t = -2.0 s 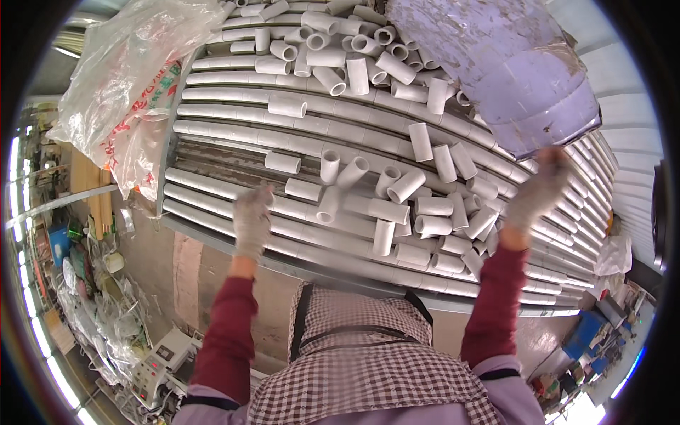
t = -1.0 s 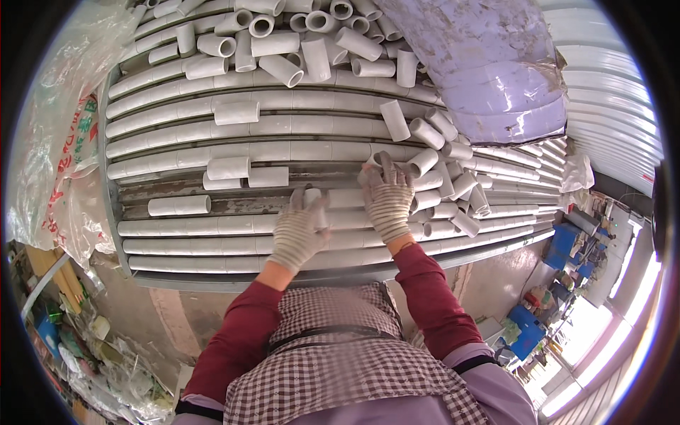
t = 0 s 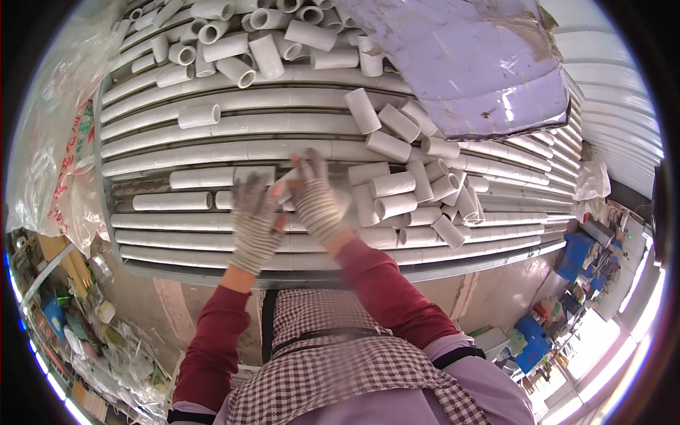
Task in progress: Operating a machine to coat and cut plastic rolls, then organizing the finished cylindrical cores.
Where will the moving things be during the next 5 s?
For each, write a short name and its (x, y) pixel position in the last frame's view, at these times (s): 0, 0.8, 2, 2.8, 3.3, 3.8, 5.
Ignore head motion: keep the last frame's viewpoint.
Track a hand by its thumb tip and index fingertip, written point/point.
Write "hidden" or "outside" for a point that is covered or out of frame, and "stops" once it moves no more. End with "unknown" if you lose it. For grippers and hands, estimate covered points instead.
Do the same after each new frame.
short white cylindrical core: hidden (324, 209) (305, 208) hidden hidden hidden hidden
short white cylindrical core: hidden hidden hidden hidden (492, 175) (519, 172) (533, 202)
left hand: (283, 209)/(279, 181) (306, 175)/(305, 160) (296, 222)/(300, 211) (430, 223)/(431, 202) (477, 209)/(475, 187) (471, 230)/(476, 209) (483, 222)/(484, 203)
right hand: (293, 193)/(298, 162) (383, 196)/(381, 179) (423, 191)/(437, 168) (461, 203)/(464, 183) (497, 186)/(505, 166) (511, 180)/(513, 167) (530, 209)/(532, 201)

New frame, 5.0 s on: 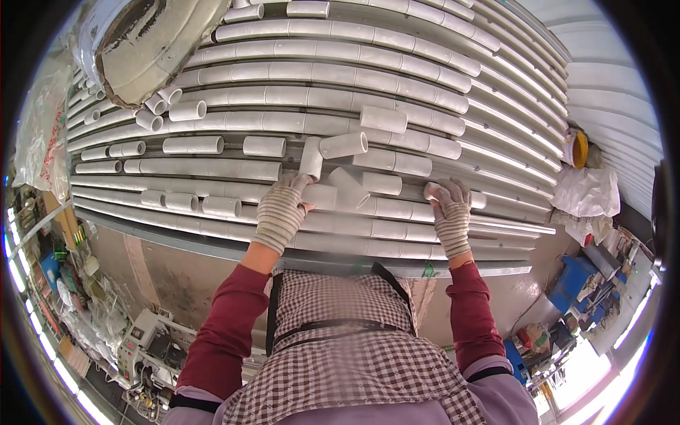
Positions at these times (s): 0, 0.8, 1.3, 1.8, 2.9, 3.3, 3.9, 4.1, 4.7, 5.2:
short white cylindrical core: (382, 119) (382, 119) (382, 119) (382, 119) (382, 119) (382, 119) (382, 119) (382, 119) (382, 119) (242, 122)
short white cylindrical core: (153, 199) (153, 199) (153, 199) (153, 199) (153, 199) (168, 194) (246, 202) (372, 191) hidden hidden
short white cylindrical core: (182, 202) (182, 202) (182, 202) (182, 202) (182, 202) (182, 202) (277, 203) (398, 193) hidden hidden
short white cylindrical core: (221, 206) (221, 206) (221, 206) (221, 206) (221, 206) (221, 206) (314, 207) (431, 192) hidden hidden
short white cylindrical core: (311, 159) (297, 192) hidden hidden hidden hidden hidden hidden hidden hidden
short white cylindrical core: (440, 192) (450, 195) (426, 202) hidden hidden hidden hidden hidden hidden hidden
short white cylindrical core: (348, 187) (348, 187) (309, 152) (280, 150) hidden hidden hidden hidden hidden hidden
short white cylindrical core: hidden (459, 176) (461, 176) (463, 178) (358, 156) (358, 156) (358, 156) (358, 156) (358, 156) hidden
left hand: (312, 206)/(311, 178) (288, 206)/(283, 181) (305, 176)/(306, 151) (269, 170)/(259, 137) (219, 216)/(206, 183) (178, 212)/(165, 183) (252, 218)/(244, 195) (380, 199)/(380, 184) (205, 138)/(183, 127) (161, 102)/(155, 90)
right hand: (432, 202)/(433, 188) (479, 182)/(485, 167) (443, 212)/(440, 199) (469, 183)/(482, 171) (427, 171)/(453, 153) (446, 175)/(461, 164) (346, 220)/(347, 205) (469, 212)/(469, 200) (451, 182)/(462, 163) (255, 141)/(265, 114)

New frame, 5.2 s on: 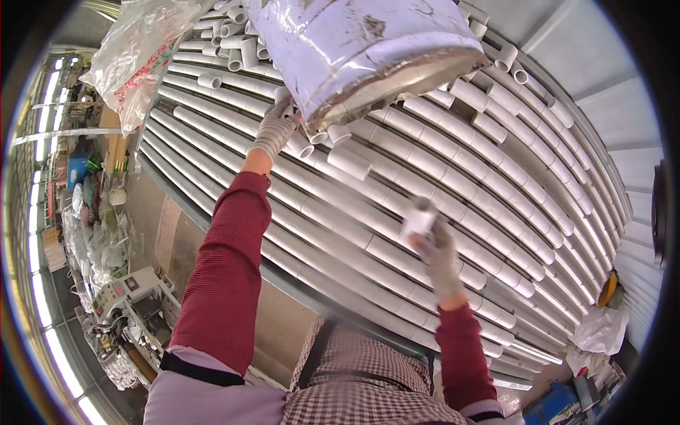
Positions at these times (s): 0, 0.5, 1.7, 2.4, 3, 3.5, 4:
short white cylindrical core: (419, 221) (425, 210) (586, 261) (572, 299) (531, 310) (511, 300) (527, 329)
short white cylindrical core: (348, 163) (403, 179) hidden hidden hidden hidden hidden
short white cylindrical core: (299, 146) (387, 201) hidden hidden hidden hidden hidden
short white cylindrical core: (316, 134) (387, 169) hidden hidden hidden hidden hidden
short white cylindrical core: (283, 100) (382, 169) hidden hidden hidden hidden hidden
left hand: (298, 117)/(294, 100) (366, 183)/(356, 170) (562, 286)/(579, 267) (525, 303)/(538, 296) (472, 337)/(490, 324) (458, 344)/(473, 332) (474, 290)/(484, 282)
right hand: (413, 237)/(421, 209) (400, 225)/(416, 204) (583, 255)/(595, 252) (574, 297)/(579, 294) (525, 309)/(533, 297) (494, 302)/(508, 283) (530, 328)/(529, 326)

